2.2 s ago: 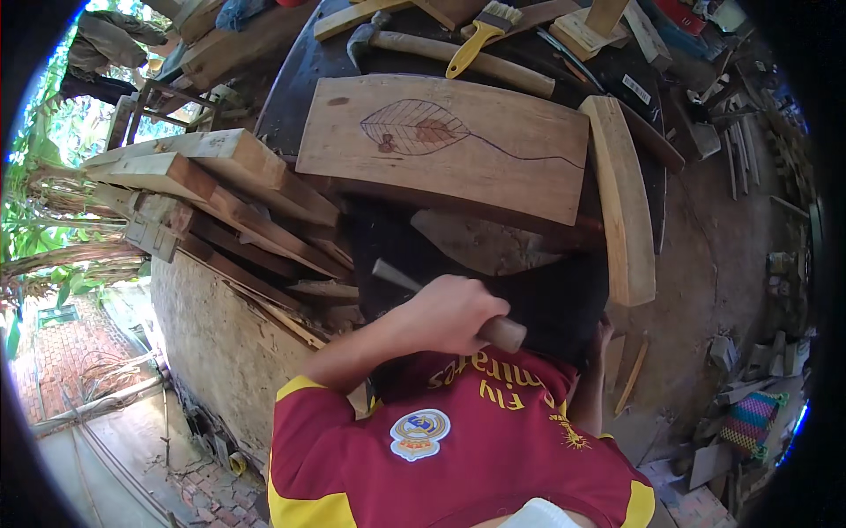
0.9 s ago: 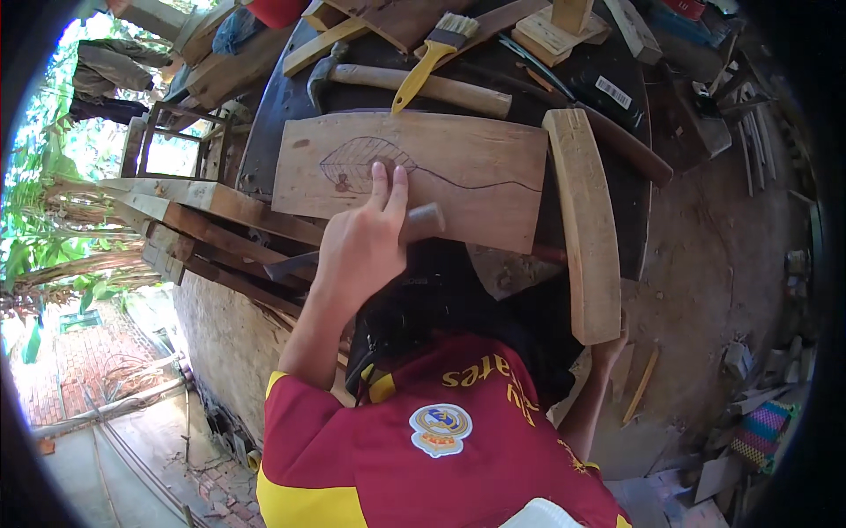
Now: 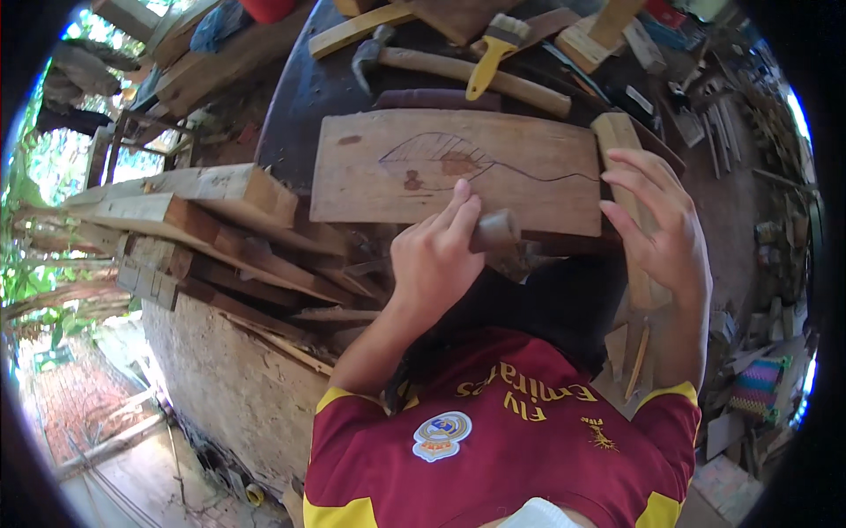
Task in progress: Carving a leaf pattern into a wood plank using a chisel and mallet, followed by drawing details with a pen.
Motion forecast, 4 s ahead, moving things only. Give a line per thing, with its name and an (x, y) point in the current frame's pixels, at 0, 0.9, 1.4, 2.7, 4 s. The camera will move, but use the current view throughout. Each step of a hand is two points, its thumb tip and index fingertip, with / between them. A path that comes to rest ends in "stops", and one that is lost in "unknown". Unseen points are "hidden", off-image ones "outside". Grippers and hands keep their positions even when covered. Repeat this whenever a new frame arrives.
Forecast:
wood plank with leaf drawing: (457, 166) (437, 171) stops
wooden-handled chisel: (443, 247) (422, 279) (493, 293) (506, 195) (582, 244)
left hand: (465, 241)/(472, 199) (461, 266)/(465, 215) (529, 319)/(561, 274) (559, 206)/(547, 176) (632, 268)/(630, 241)
right hand: (614, 204)/(619, 180) (549, 220)/(585, 176) (538, 233)/(571, 191) (553, 238)/(575, 205) (627, 252)/(658, 208)

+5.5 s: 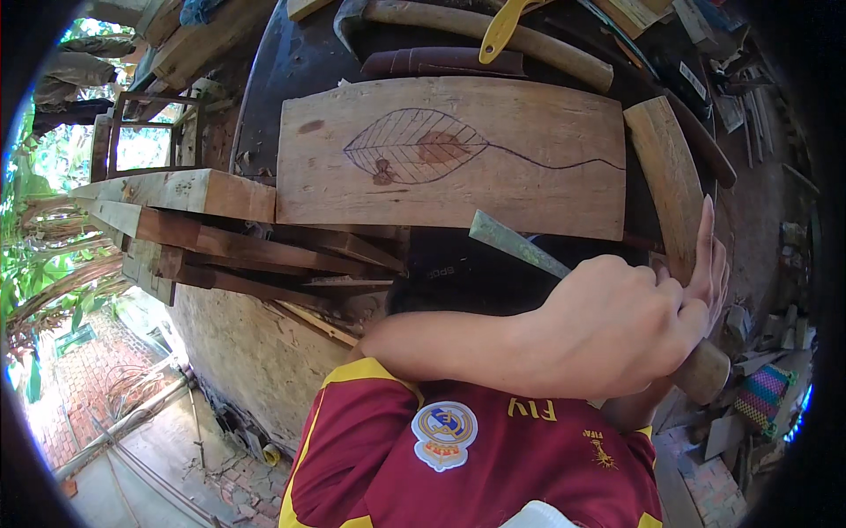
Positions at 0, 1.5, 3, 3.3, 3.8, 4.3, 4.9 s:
wooden-handled chisel: (605, 304) (619, 286) (635, 225) (659, 227) (654, 222) (645, 216) (607, 196)
long wooden block mallet: (681, 207) (722, 246) (745, 327) (759, 337) (754, 319) (761, 288) (747, 287)
left hand: (659, 345)/(666, 316) (662, 330)/(676, 301) (690, 263)/(693, 232) (707, 268)/(708, 233) (704, 260)/(707, 232) (695, 253)/(699, 227) (667, 227)/(668, 203)
right hand: (670, 267)/(710, 197) (696, 288)/(726, 260) (732, 304)/(766, 287) (753, 311)/(785, 297) (741, 292)/(766, 282) (715, 289)/(748, 280) (713, 284)/(743, 281)

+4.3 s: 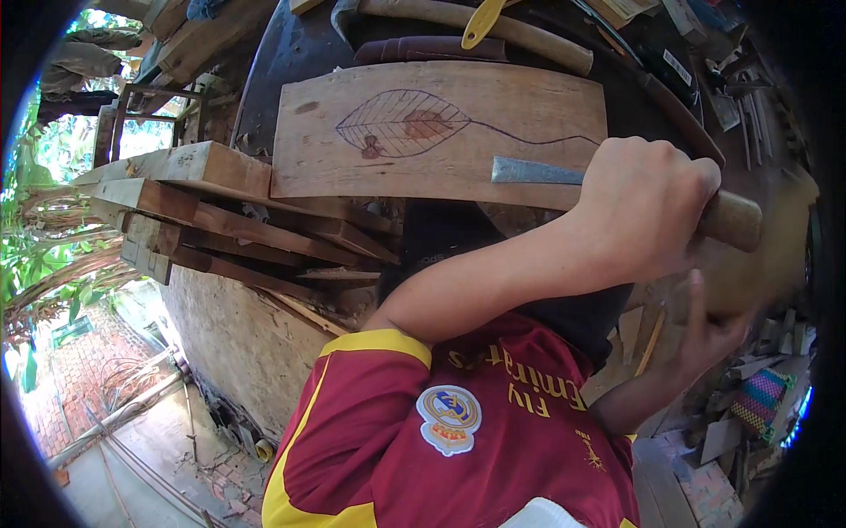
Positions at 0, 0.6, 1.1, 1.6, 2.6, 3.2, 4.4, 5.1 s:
wooden-handled chisel: (628, 191) (590, 173) (637, 187) (632, 191) (648, 181) (647, 178) (637, 181) (636, 183)
long wooden block mallet: (753, 264) (740, 267) (767, 323) (767, 276) (763, 315) (763, 297) (745, 268) (742, 274)
left hand: (681, 228)/(684, 201) (652, 203)/(650, 178) (695, 225)/(696, 188) (691, 227)/(688, 197) (707, 218)/(702, 185) (706, 216)/(702, 179) (692, 217)/(692, 191) (688, 208)/(689, 185)
right hand: (707, 273)/(742, 266) (706, 270)/(737, 268) (763, 293)/(785, 301) (736, 271)/(767, 272) (765, 294)/(789, 292) (767, 268)/(790, 266) (719, 257)/(753, 263) (711, 262)/(746, 267)

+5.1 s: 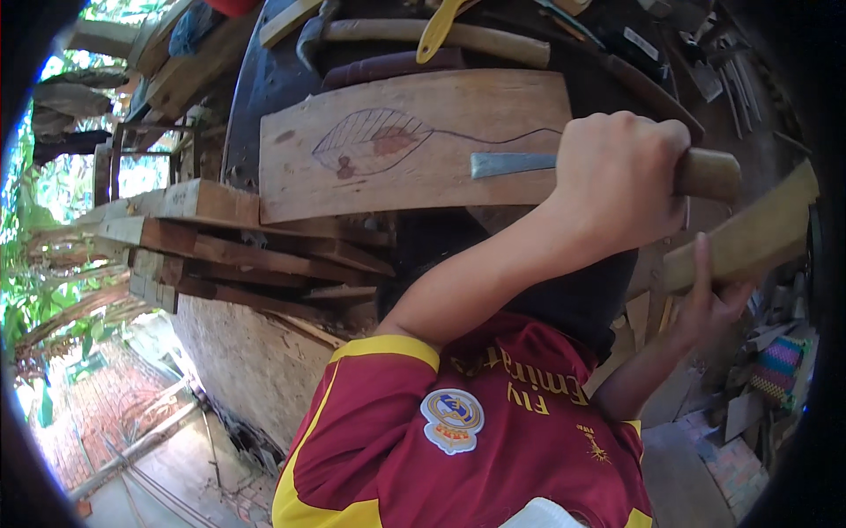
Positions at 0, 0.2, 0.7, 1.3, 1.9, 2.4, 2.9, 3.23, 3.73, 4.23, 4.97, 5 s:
wooden-handled chisel: (608, 166) (592, 160) (548, 116) (371, 87) (464, 58) (374, 92) (399, 163) (426, 128) (430, 113) (534, 63) (626, 135) (627, 133)
long wooden block mallet: (738, 244) (732, 205) (746, 242) (744, 215) (742, 83) (737, 90) (735, 104) outside outside (746, 155) (782, 220) (781, 214)
left hand: (666, 184)/(663, 160) (654, 174)/(645, 152) (615, 120)/(593, 93) outside/(382, 48) (544, 11)/(514, 30) (421, 30)/(392, 64) (452, 112)/(399, 117) (487, 71)/(442, 93) (479, 57)/(437, 76) (599, 84)/(573, 92) (682, 143)/(669, 120) (682, 143)/(669, 120)

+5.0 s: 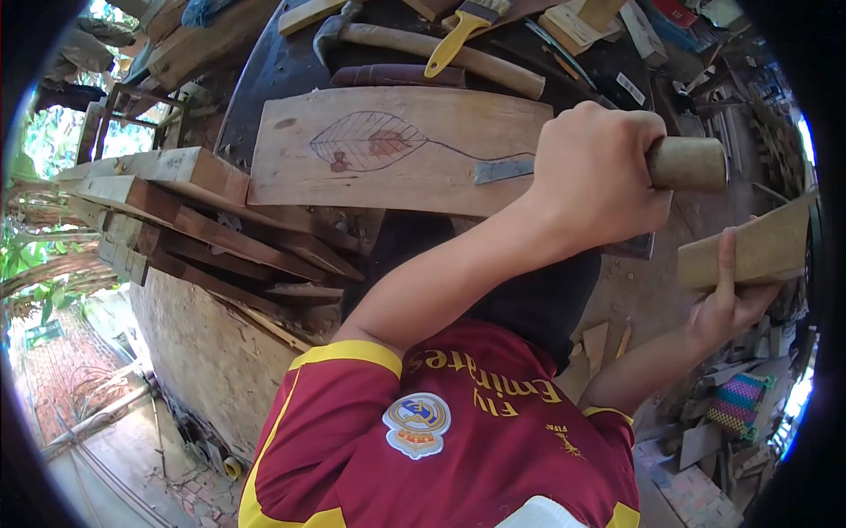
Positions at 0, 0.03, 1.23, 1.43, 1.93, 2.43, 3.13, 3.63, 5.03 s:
wooden-handled chisel: (601, 165) (602, 163) (593, 176) (591, 175) (590, 176) (585, 174) (459, 299) (500, 282) (580, 201)
long wooden block mallet: (744, 251) (745, 245) (719, 224) (726, 255) (718, 226) (705, 225) (621, 197) (618, 195) (729, 260)
left hand: (652, 176)/(642, 155) (652, 176)/(642, 155) (640, 197)/(638, 175) (641, 194)/(638, 172) (640, 197)/(639, 175) (631, 194)/(630, 170) (491, 338)/(503, 322) (524, 334)/(552, 306) (629, 229)/(625, 207)
right hand: (719, 229)/(762, 222) (714, 228)/(758, 221) (685, 252)/(723, 253) (683, 253)/(720, 257) (677, 255)/(715, 255) (665, 252)/(705, 251) (621, 243)/(654, 216) (625, 257)/(665, 205) (662, 278)/(707, 273)

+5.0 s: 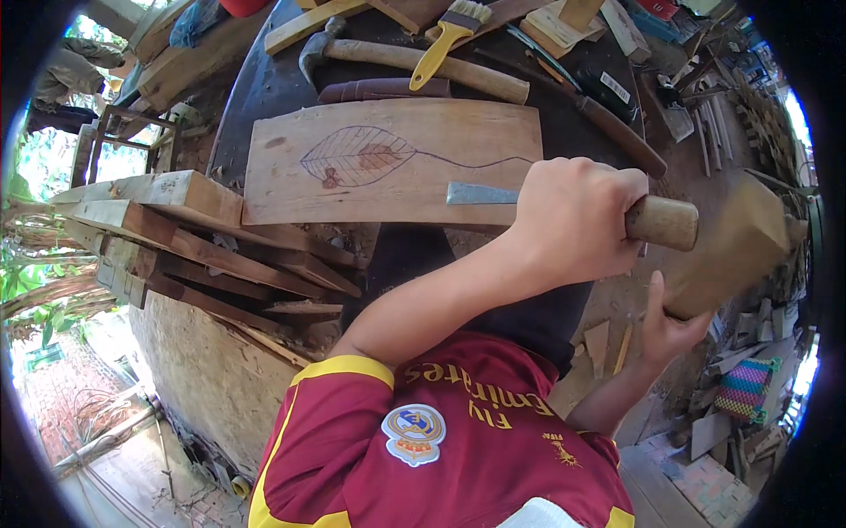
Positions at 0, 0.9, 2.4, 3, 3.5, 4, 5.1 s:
wooden-handled chisel: (574, 206) (559, 196) (576, 202) (554, 193) (498, 281) (332, 312) (612, 156)
long wooden block mallet: (724, 253) (715, 263) (728, 257) (699, 235) (675, 229) (599, 176) (611, 186)
left hand: (623, 231)/(618, 209) (609, 212)/(603, 191) (629, 223)/(629, 199) (615, 211)/(606, 194) (547, 295)/(536, 281) (379, 300)/(364, 297) (211, 128)/(193, 114)
right hand: (659, 276)/(704, 268) (649, 276)/(692, 272) (666, 269)/(714, 265) (661, 269)/(703, 263) (638, 269)/(680, 245) (620, 238)/(639, 187) (629, 228)/(647, 205)

